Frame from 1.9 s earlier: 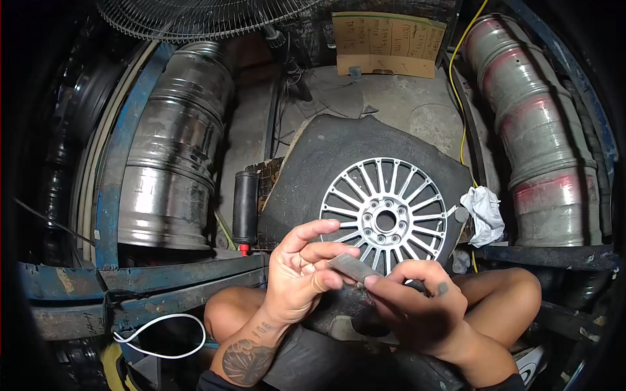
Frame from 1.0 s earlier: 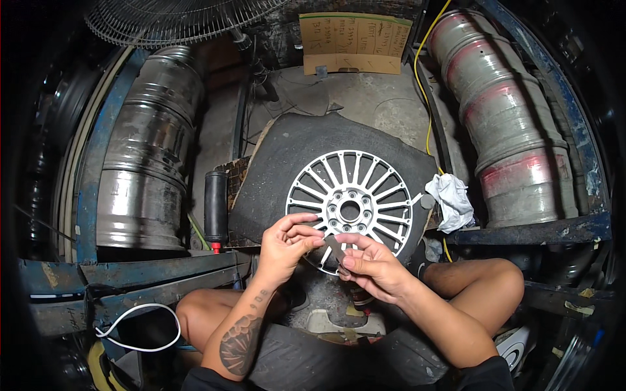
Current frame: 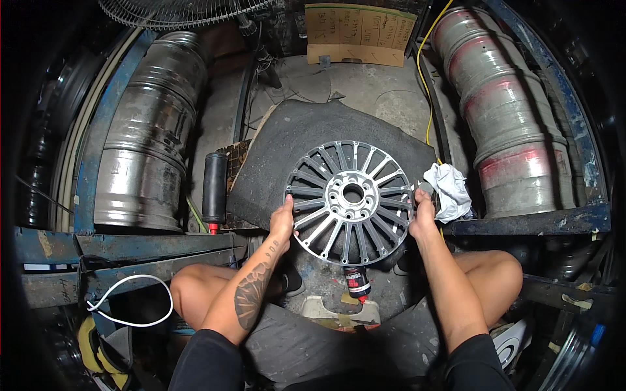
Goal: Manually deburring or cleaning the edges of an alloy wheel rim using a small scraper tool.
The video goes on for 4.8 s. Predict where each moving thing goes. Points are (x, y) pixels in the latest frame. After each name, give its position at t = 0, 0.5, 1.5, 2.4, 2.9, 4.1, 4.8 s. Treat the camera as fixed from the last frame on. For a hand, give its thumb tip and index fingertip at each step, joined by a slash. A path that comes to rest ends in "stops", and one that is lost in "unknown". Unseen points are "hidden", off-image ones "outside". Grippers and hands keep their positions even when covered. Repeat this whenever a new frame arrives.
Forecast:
silver multi-spoke alloy wheel face: (352, 195) (351, 176) (352, 271) (352, 254) (348, 259) (350, 256) (358, 258)
small flat gray scraper: (424, 189) (481, 200) (476, 283) (475, 252) (453, 254) (462, 309) (466, 273)
left hand: (290, 196)/(299, 208) (207, 178)/(233, 194) (232, 271)/(238, 250) (226, 257)/(232, 229) (233, 275)/(229, 247) (354, 345)/(361, 324) (314, 341)/(318, 331)
right hand: (417, 189)/(413, 188) (489, 186)/(485, 190) (481, 283)/(475, 281) (479, 258)/(470, 253) (462, 257)/(456, 256) (485, 307)/(477, 297) (470, 278)/(470, 264)

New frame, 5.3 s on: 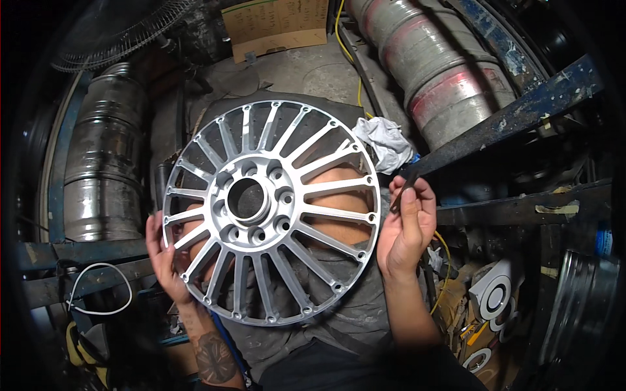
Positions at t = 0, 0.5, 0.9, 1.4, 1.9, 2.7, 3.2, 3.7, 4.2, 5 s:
silver multi-spoke alloy wheel face: (247, 200) (244, 184) (246, 184) (250, 196) (247, 194) (245, 193) (244, 193) (243, 192) (251, 222) (246, 240)
small flat gray scraper: (404, 191) (381, 133) (377, 139) (389, 179) (380, 180) (383, 196) (382, 208) (386, 221) (390, 180) (372, 172)
left hand: (167, 245)/(151, 214) (164, 227)/(151, 203) (164, 220)/(146, 208) (171, 240)/(160, 216) (168, 239)/(161, 215) (167, 239)/(163, 214) (167, 238)/(163, 215) (167, 236)/(165, 214) (190, 287)/(174, 268) (169, 255)/(168, 237)
right hand: (410, 193)/(413, 180) (390, 127)/(388, 115) (379, 120)/(375, 110) (399, 184)/(395, 172) (392, 182)/(386, 175) (395, 200)/(390, 190) (392, 215)/(388, 203) (395, 226)/(392, 215) (399, 188)/(397, 179) (386, 173)/(380, 166)

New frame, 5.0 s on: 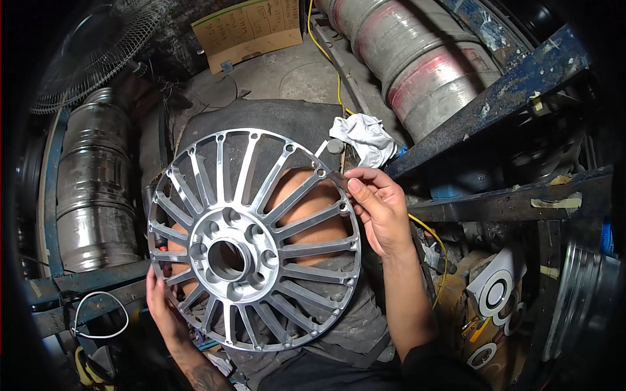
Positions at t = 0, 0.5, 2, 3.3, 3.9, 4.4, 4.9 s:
small flat gray scraper: (340, 182) (344, 193) (362, 190) (330, 163) (351, 185) (342, 175) (351, 199)
left hand: (156, 279)/(155, 261) (148, 255)/(157, 238) (153, 281)/(162, 259) (164, 286)/(169, 266) (163, 285)/(169, 266) unknown
right hand: (356, 181)/(349, 174) (359, 195)/(353, 187) (377, 196)/(371, 186) (344, 162)/(336, 155) (363, 187)/(356, 179) (356, 174)/(348, 168) (365, 200)/(359, 190)

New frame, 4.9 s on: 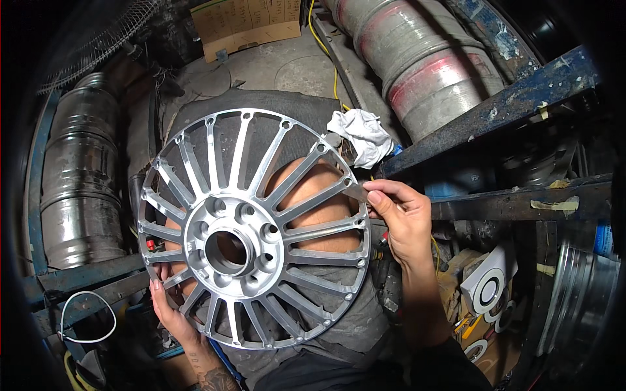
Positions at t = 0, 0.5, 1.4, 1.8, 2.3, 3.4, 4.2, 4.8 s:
silver multi-spoke alloy wheel face: (227, 250) (226, 250) (225, 247) (222, 247) (218, 246) (224, 248) (217, 246) (214, 244)
small flat gray scraper: (357, 193) (361, 197) (359, 202) (365, 223) (362, 248) (352, 176) (357, 207) (355, 251)
left hand: (153, 284)/(157, 261) (153, 283)/(157, 259) (153, 284)/(157, 261) (152, 284)/(156, 262) (147, 280)/(152, 259) (170, 296)/(139, 286) (134, 283)/(127, 260) (122, 251)/(121, 229)
right hand: (372, 194)/(366, 184) (376, 200)/(370, 190) (375, 204)/(370, 193) (377, 226)/(373, 216) (373, 253)/(372, 243) (372, 178)/(364, 168) (371, 208)/(364, 199) (369, 253)/(366, 243)

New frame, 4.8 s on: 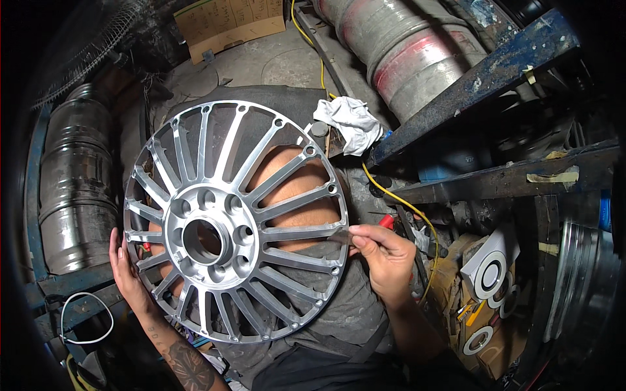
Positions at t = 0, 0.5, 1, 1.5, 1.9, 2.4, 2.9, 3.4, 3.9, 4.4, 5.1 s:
silver multi-spoke alloy wheel face: (204, 239) (202, 236) (216, 248) (213, 249) (209, 247) (209, 243) (224, 251) (221, 255) stops
small flat gray scraper: (341, 237) (354, 207) (334, 168) (343, 201) (344, 246) (355, 241) (335, 154) (325, 155) (340, 187) (355, 216) (344, 194)
left hand: (116, 252)/(114, 231) (131, 262)/(138, 242) (150, 292)/(153, 272) (128, 281)/(131, 253) (114, 240)/(123, 211) (126, 232)/(138, 209) (148, 289)/(150, 266) stops
right hand: (357, 238)/(352, 228) (371, 212)/(362, 201) (350, 168)/(341, 161) (360, 201)/(354, 191) (361, 247)/(356, 237) (369, 245)/(363, 233) (349, 156)/(340, 150) (340, 152)/(330, 147) (355, 184)/(347, 176) (368, 210)/(359, 202) (360, 192)/(353, 184)

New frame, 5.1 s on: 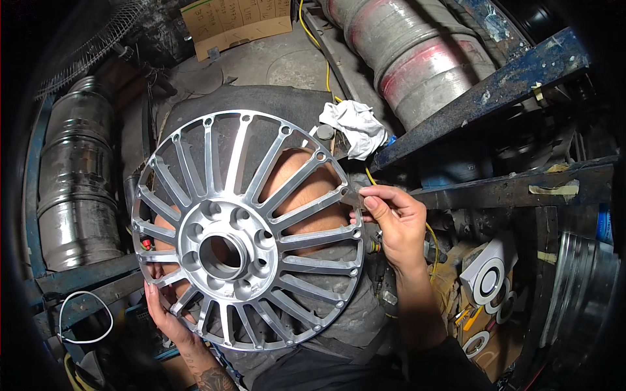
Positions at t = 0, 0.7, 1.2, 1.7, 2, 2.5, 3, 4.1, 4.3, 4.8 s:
small flat gray scraper: (353, 199) (373, 230) (367, 174) (335, 150) (326, 144) (344, 169) (340, 166) (349, 181) (354, 196) (355, 190)
left hand: (149, 287)/(151, 264) (130, 261)/(140, 240) (129, 269)/(140, 237) (147, 278)/(150, 250) stops
right hand: (369, 198)/(362, 190) (380, 237)/(376, 224) (378, 185)/(371, 172) (351, 151)/(342, 144) (343, 142)/(334, 134) (357, 169)/(351, 159) (356, 164)/(348, 156) (362, 179)/(354, 171) (369, 196)/(362, 187) (369, 193)/(363, 184)

